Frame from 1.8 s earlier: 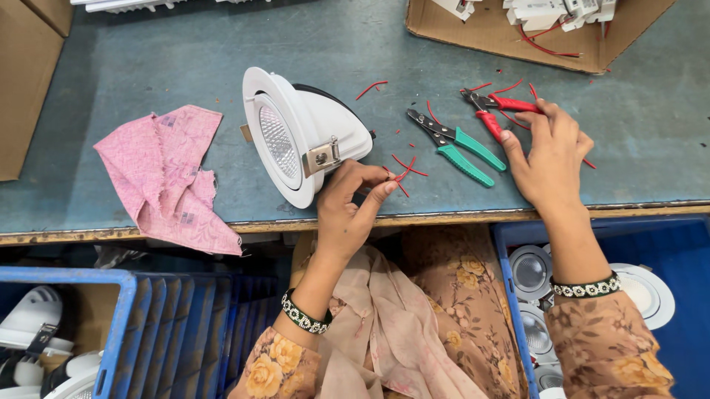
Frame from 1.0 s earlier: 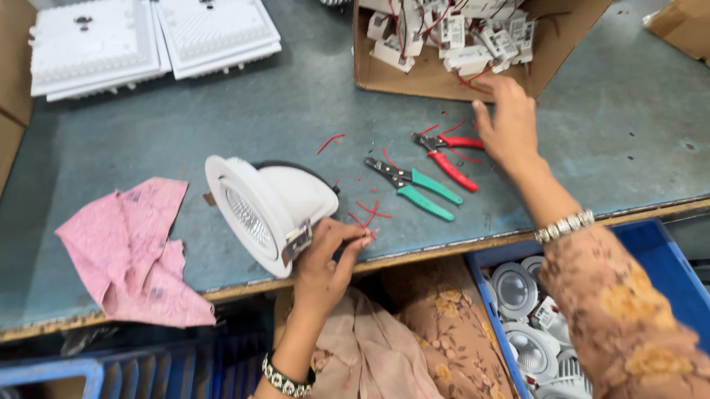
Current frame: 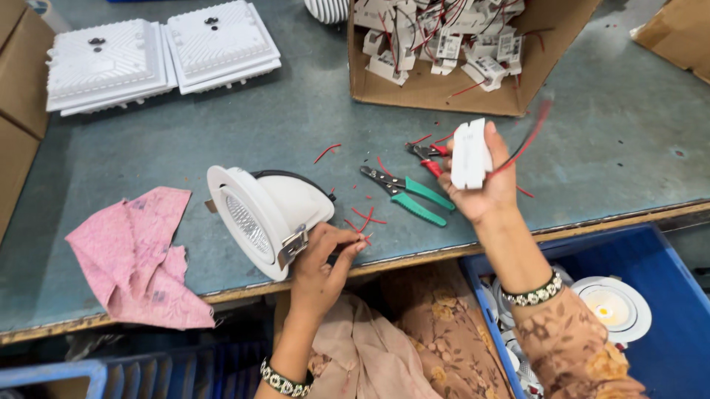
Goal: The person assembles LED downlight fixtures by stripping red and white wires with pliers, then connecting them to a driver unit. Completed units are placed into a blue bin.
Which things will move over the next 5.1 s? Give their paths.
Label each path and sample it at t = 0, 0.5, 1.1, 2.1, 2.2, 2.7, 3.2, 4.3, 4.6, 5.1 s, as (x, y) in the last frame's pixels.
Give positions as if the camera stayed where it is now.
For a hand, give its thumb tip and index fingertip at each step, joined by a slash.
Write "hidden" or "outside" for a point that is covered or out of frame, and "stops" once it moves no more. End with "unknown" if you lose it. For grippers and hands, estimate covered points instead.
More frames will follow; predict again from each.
white LED driver with wires: (469, 155) (425, 247) (408, 262) (387, 221) (387, 220) (385, 215) (384, 215) stops
right hand: (489, 130)/(464, 136) (432, 242)/(419, 210) (412, 273)/(403, 233) (395, 250)/(384, 201) (394, 250)/(384, 198) (395, 247)/(381, 200) (398, 245)/(380, 203) (393, 238)/(381, 199) (389, 237)/(380, 202) (386, 239)/(383, 192)

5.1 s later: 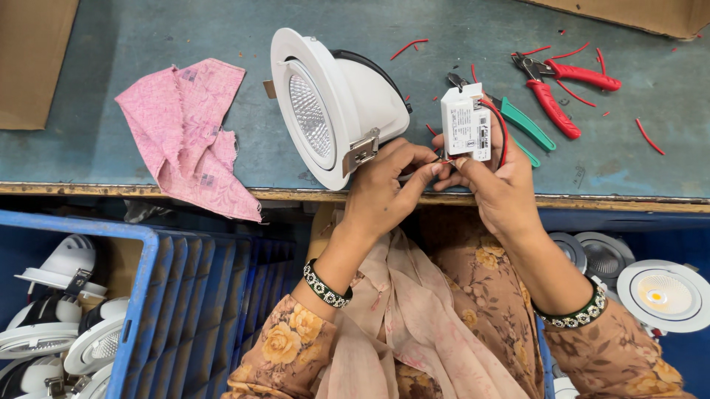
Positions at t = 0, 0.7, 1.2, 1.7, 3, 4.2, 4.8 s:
white downlight with black band: (333, 106) (331, 107) (331, 107) (332, 106) (330, 105) (318, 112) (316, 112)
left hand: (434, 167)/(432, 161) (431, 166)/(431, 160) (433, 165)/(430, 158) (436, 166)/(431, 156) (443, 157)/(441, 145) (442, 150)/(437, 138) (443, 143)/(438, 137)
right hand: (460, 159)/(472, 99) (454, 159)/(471, 98) (453, 158)/(462, 104) (453, 159)/(466, 98) (460, 149)/(463, 113) (459, 152)/(473, 116) (459, 149)/(479, 115)

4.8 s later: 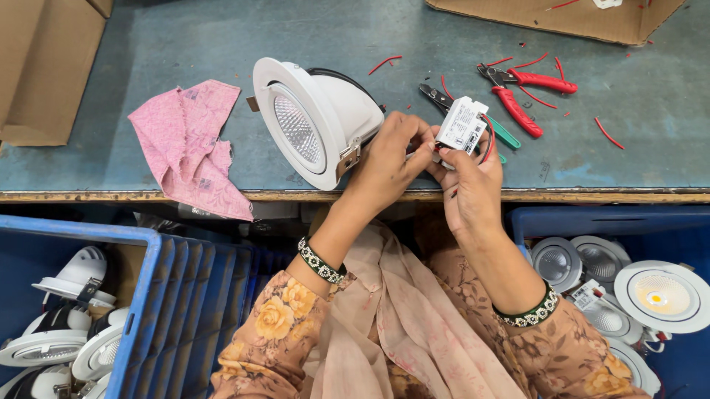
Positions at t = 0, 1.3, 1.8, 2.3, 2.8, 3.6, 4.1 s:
white downlight with black band: (313, 121) (307, 113) (311, 99) (304, 99) (301, 98) (309, 94) (308, 97)
white LED driver with wires: (463, 126) (458, 128) (460, 125) (456, 124) (447, 124) (447, 130) (451, 131)
left hand: (430, 146)/(426, 140) (432, 154)/(425, 145) (430, 150)/(416, 141) (410, 156)/(415, 152) (416, 155)/(412, 150) (420, 164)/(416, 155) (417, 166)/(417, 156)
right hand: (446, 150)/(463, 119) (445, 155)/(458, 121) (446, 154)/(466, 111) (444, 153)/(459, 114) (447, 155)/(449, 111) (454, 148)/(451, 115) (454, 149)/(458, 118)

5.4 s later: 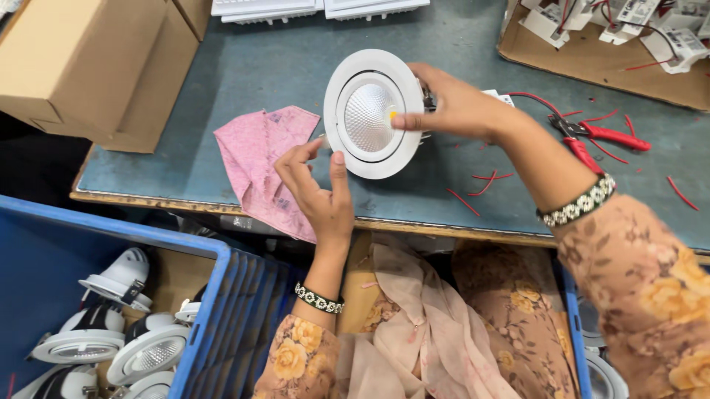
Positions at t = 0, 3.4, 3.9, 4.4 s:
white downlight with black band: (374, 113) outside outside outside
right hand: (396, 130)/(400, 70) outside outside outside

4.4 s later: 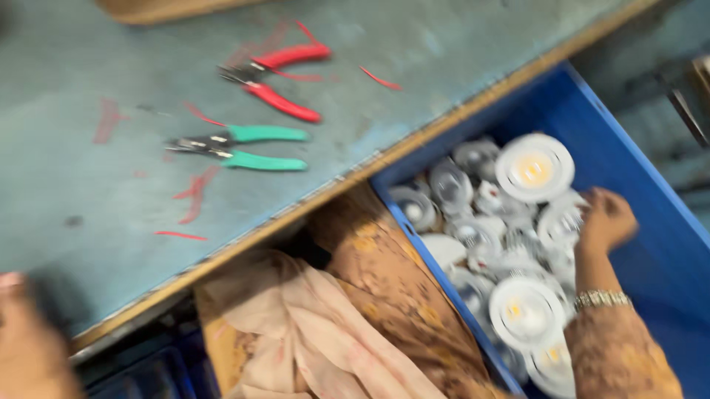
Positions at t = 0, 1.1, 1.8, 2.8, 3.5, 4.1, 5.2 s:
red-handled wire cutters: (275, 78) (275, 78) (275, 78) (275, 78) (275, 78) (275, 78) (254, 94)
left hand: (35, 294)/(20, 301) outside/(37, 383) outside outside outside outside (118, 265)/(116, 255)
right hand: (597, 190)/(596, 189) (175, 251)/(177, 244) (144, 302)/(149, 291) (164, 286)/(167, 281) (231, 273)/(229, 272) (275, 206)/(273, 199) (241, 145)/(239, 86)

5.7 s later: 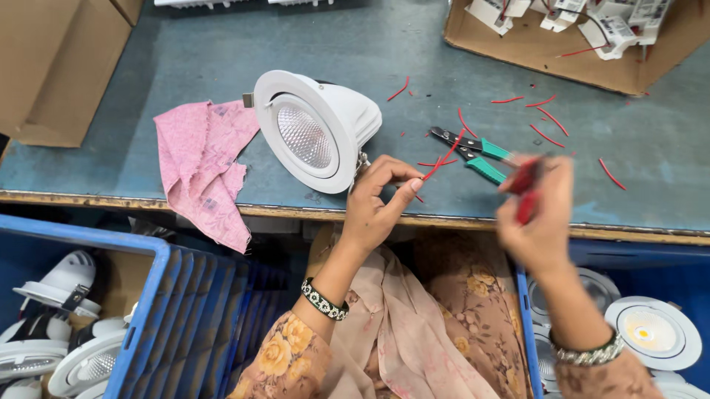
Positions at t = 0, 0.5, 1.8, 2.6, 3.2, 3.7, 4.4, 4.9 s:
red-handled wire cutters: (528, 186) (468, 199) (465, 186) (467, 183) (488, 164) (580, 135) (599, 141) (599, 141)
right hand: (509, 197)/(518, 156) (469, 211)/(471, 171) (472, 201)/(465, 177) (471, 212)/(456, 193) (474, 185)/(471, 171) (549, 151)/(588, 126) (438, 186)/(439, 180) (438, 186)/(441, 182)

